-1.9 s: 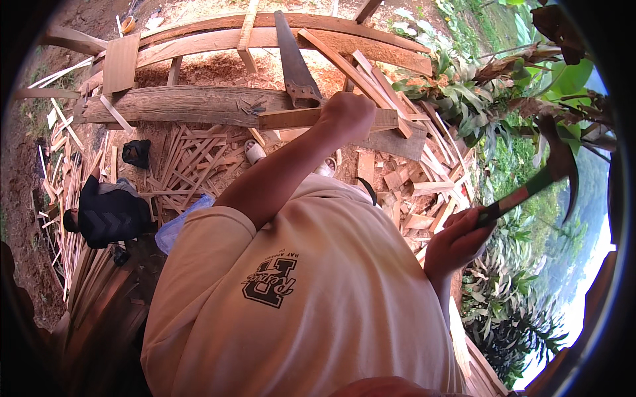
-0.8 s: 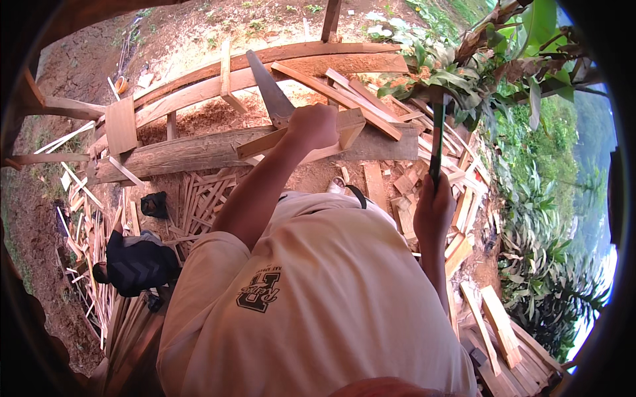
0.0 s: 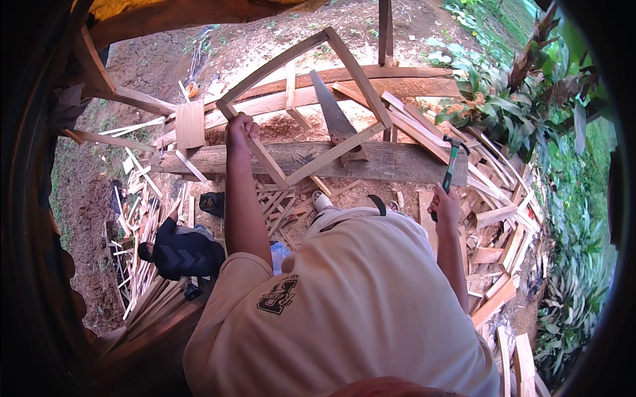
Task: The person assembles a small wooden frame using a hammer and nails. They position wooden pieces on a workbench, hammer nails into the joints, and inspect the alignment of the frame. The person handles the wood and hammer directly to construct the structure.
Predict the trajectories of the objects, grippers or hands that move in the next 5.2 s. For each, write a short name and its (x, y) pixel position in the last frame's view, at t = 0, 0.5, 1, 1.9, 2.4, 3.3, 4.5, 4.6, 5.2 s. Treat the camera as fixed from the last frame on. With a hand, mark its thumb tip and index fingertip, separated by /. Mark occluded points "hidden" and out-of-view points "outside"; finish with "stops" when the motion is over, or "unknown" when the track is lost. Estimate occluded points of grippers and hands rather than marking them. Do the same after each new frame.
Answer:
rectangular wooden frame: (304, 109) (310, 112) (307, 110) (304, 125) (299, 120) (324, 111) (365, 154) stops
green-handled claw hammer: (450, 171) (447, 176) (446, 176) (444, 176) (440, 175) (427, 151) (408, 175) stops
left hand: (247, 115)/(242, 125) (254, 122)/(254, 132) (255, 122)/(256, 133) (266, 138)/(264, 140) (261, 133)/(260, 136) (278, 129)/(277, 137) (331, 175)/(329, 170) (331, 176)/(329, 172) (326, 173)/(323, 172)

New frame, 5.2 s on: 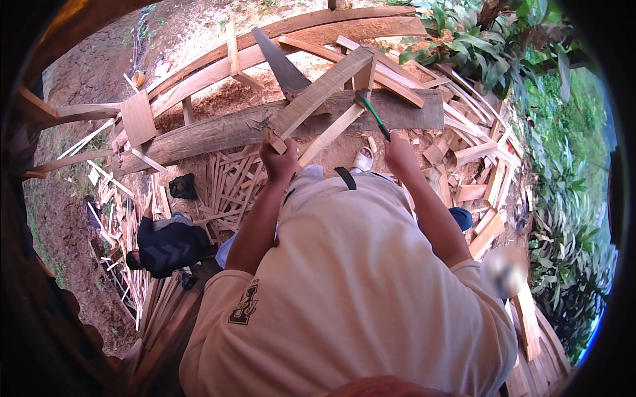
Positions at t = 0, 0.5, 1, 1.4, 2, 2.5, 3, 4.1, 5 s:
rectangular wooden frame: (323, 108) (310, 105) (300, 93) (295, 93) (314, 96) (326, 96) (329, 94) (218, 113) (208, 111)
green-handled claw hammer: (377, 118) (387, 135) (415, 111) (409, 96) (417, 113) (452, 121) (431, 122) (432, 111) (374, 131)
left hand: (286, 137)/(283, 136) (274, 121)/(272, 126) (219, 86)/(234, 88) (224, 73)/(242, 73) (266, 81)/(272, 79) (314, 78)/(291, 78) (315, 77)/(294, 78) (210, 89)/(199, 77) (239, 124)/(242, 113)
right hand: (386, 141)/(391, 142) (396, 165)/(402, 166) (388, 147)/(399, 148) (373, 134)/(391, 126) (415, 149)/(415, 153) (432, 174)/(440, 162) (429, 169)/(434, 166) (431, 143)/(430, 150) (369, 152)/(370, 161)

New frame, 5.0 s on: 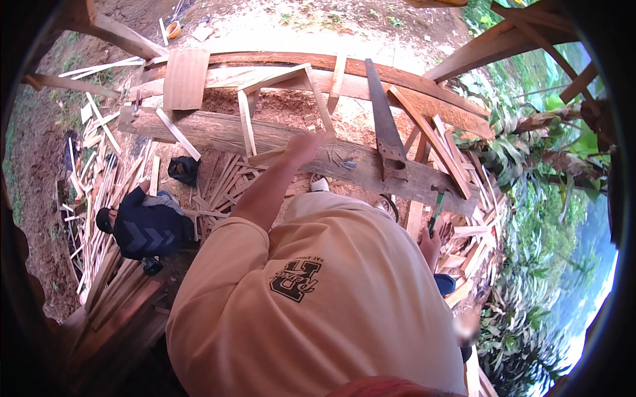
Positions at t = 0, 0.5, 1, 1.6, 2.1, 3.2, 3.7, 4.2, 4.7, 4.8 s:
rectangular wooden frame: (285, 114) (284, 118) (284, 115) (276, 101) (301, 110) (454, 176) (437, 169) (398, 198) stops
green-handled claw hammer: (436, 211) (432, 245) hidden hidden hidden hidden hidden hidden hidden hidden
left hand: (314, 146)/(322, 137) (315, 152)/(310, 145) (319, 150)/(315, 142) (307, 119)/(308, 109) (330, 153)/(332, 146) (426, 174)/(423, 130) (421, 203)/(416, 167) (419, 195)/(401, 177) (436, 188)/(418, 173) (435, 191)/(422, 173)
right hand: (426, 226)/(424, 233) (430, 245)/(426, 245) (439, 255)/(441, 256) (422, 230)/(416, 231) (407, 141)/(390, 146) (484, 193)/(498, 186) (462, 168)/(471, 155) (443, 167)/(470, 150) (433, 171)/(448, 156) (437, 167)/(447, 152)

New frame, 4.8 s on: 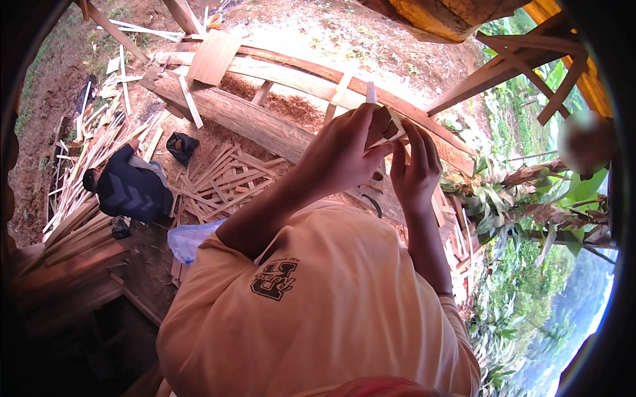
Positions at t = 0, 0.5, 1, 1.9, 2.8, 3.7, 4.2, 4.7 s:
rectangular wooden frame: (358, 151) (341, 172) (339, 169) (370, 144) (372, 155) (379, 168) (367, 166) (378, 172)
left hand: (392, 147)/(380, 125) (377, 141)/(376, 111) (374, 134)/(374, 112) (347, 169)/(350, 127) (362, 169)/(359, 149) (367, 190)/(372, 152) (368, 205)/(377, 167) (369, 200)/(379, 154)
right hand: (400, 140)/(408, 121) (392, 129)/(399, 114) (388, 127)/(397, 115) (391, 146)/(407, 132) (380, 168)/(396, 151) (385, 180)/(409, 166) (402, 166)/(384, 176) (399, 170)/(390, 183)

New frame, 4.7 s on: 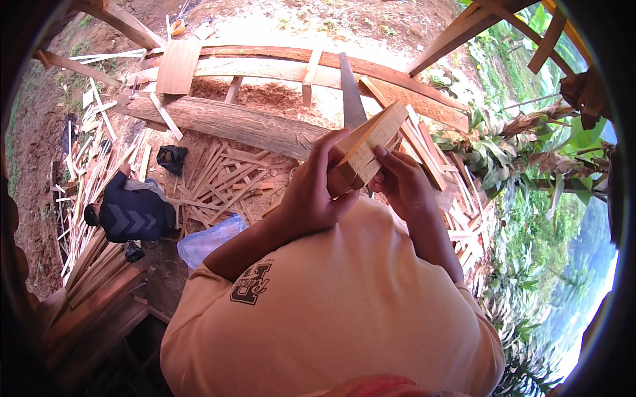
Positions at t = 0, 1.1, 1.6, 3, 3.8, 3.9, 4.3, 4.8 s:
rectangular wooden frame: (356, 155) (363, 148) (356, 141) (321, 133) (311, 142) (312, 140) (319, 129) (337, 132)
small split piece of wood: hidden (379, 160) (378, 166) (376, 151) (399, 170) (402, 168) hidden hidden
left hand: (351, 187)/(351, 136) (355, 172)/(366, 134) (350, 163)/(359, 125) (320, 150)/(318, 119) (311, 143)/(308, 102) (307, 144)/(306, 105) (312, 151)/(307, 100) (326, 169)/(323, 118)
right hand: (380, 147)/(374, 162) (399, 158)/(383, 160) (406, 185)/(379, 187) (373, 157)/(378, 154) (396, 176)/(399, 173) (398, 172)/(403, 168) (346, 148)/(337, 141) (334, 159)/(330, 159)

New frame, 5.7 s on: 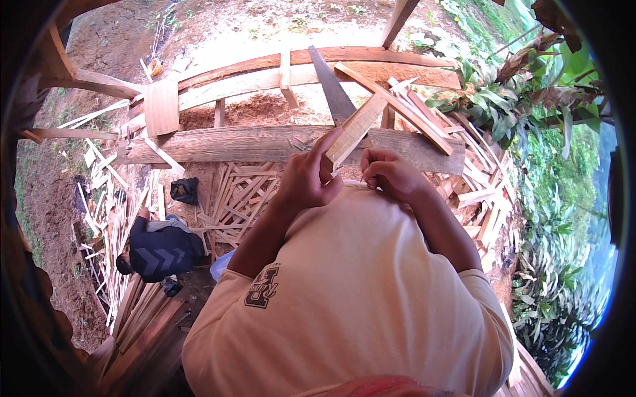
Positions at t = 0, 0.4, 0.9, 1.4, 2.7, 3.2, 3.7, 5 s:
rectangular wooden frame: (354, 139) (348, 141) (346, 160) (339, 165) (312, 151) (278, 131) (272, 129) (195, 96)
left hand: (334, 178)/(334, 128) (337, 168)/(331, 132) (353, 181)/(331, 160) (346, 175)/(328, 154) (277, 155)/(257, 122) (204, 130)/(221, 102) (227, 132)/(221, 109) (193, 112)/(190, 114)
right hand: (364, 169)/(367, 169) (389, 152)/(396, 132) (353, 161)/(340, 147) (352, 158)/(339, 147) (355, 154)/(357, 152) (364, 160)/(367, 158) (363, 163)/(366, 161) (364, 172)/(370, 167)

